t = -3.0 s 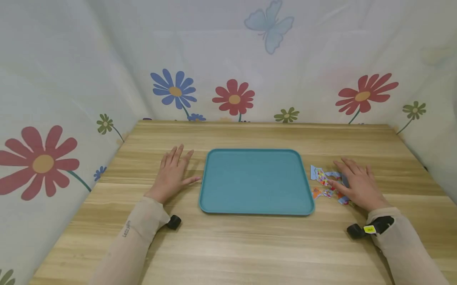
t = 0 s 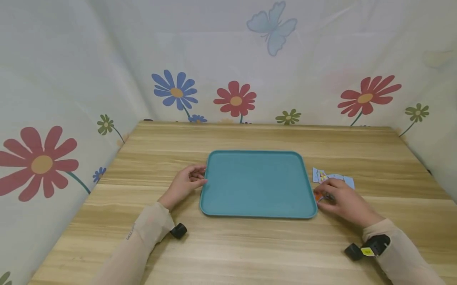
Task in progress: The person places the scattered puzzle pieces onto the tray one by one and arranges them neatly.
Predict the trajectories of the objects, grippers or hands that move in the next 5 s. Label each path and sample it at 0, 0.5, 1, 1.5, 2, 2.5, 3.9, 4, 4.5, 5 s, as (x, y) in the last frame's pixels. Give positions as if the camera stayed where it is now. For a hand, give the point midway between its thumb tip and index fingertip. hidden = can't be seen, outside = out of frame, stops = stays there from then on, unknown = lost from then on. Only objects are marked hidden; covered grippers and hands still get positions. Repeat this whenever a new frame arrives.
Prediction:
orange puzzle piece: (319, 196) (320, 196) (322, 196) (321, 197) (321, 195) (323, 190) (277, 164) (273, 163) (258, 162) (246, 166)
right hand: (309, 196) (310, 198) (312, 196) (312, 196) (314, 193) (315, 190) (272, 164) (268, 164) (254, 163) (242, 166)

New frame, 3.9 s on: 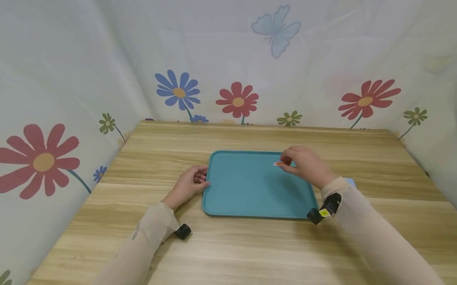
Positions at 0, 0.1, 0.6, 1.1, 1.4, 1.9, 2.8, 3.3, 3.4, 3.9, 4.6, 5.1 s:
orange puzzle piece: (280, 164) (276, 163) (261, 162) (249, 167) (244, 168) stops
right hand: (274, 164) (271, 164) (257, 163) (244, 166) (240, 167) (238, 170) (239, 165) (247, 157) (249, 156) (262, 152) (286, 154) (298, 161)

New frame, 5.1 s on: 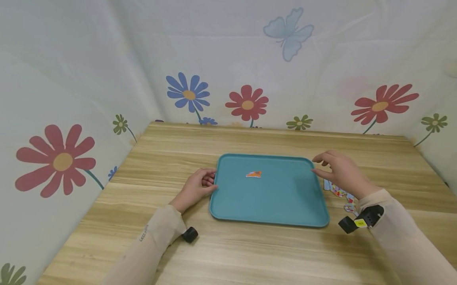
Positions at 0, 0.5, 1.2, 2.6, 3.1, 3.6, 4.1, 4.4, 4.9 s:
light blue puzzle piece: (327, 184) (327, 184) (327, 184) (327, 180) (327, 177) (326, 171) (318, 165) (310, 163) (296, 160)
right hand: (307, 166) (315, 173) (318, 180) (316, 179) (317, 176) (317, 170) (309, 165) (302, 163) (288, 160)

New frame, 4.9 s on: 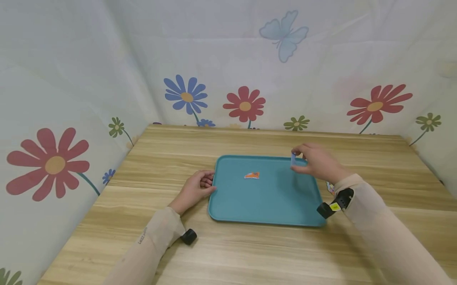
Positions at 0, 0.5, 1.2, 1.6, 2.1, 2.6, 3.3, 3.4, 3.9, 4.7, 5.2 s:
light blue puzzle piece: (293, 160) (279, 163) (268, 171) (265, 175) stops
right hand: (286, 160) (273, 163) (261, 171) (258, 174) (256, 175) (256, 176) (257, 173) (257, 172) (265, 167) (285, 161) (299, 162)

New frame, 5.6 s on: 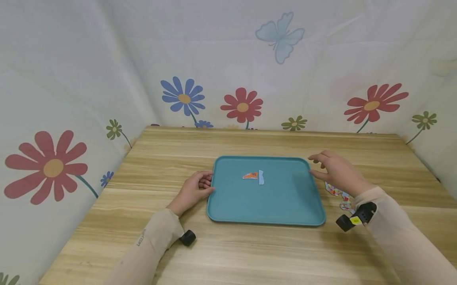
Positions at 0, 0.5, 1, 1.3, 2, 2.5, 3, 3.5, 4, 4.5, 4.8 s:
multicolored spotted puzzle piece: (333, 189) (333, 189) (333, 189) (333, 189) (331, 184) (330, 184) (330, 183) (332, 182) (333, 177) (328, 173) (325, 171)
right hand: (303, 166) (311, 169) (316, 174) (319, 177) (321, 182) (321, 183) (320, 183) (320, 181) (320, 177) (315, 174) (312, 172)

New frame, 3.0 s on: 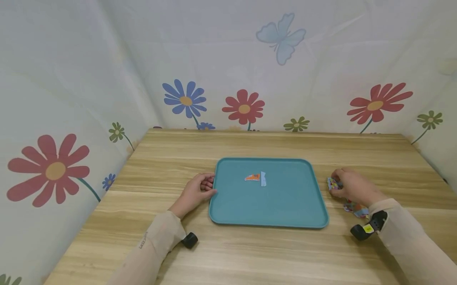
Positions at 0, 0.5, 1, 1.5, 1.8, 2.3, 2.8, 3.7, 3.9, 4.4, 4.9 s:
multicolored spotted puzzle piece: (333, 184) (334, 184) (336, 179) (329, 175) (326, 173) (312, 171) (298, 173) (282, 176) (279, 177) (274, 179) (273, 179)
right hand: (324, 184) (324, 183) (324, 179) (318, 175) (315, 173) (302, 172) (291, 173) (275, 176) (272, 177) (267, 178) (266, 180)

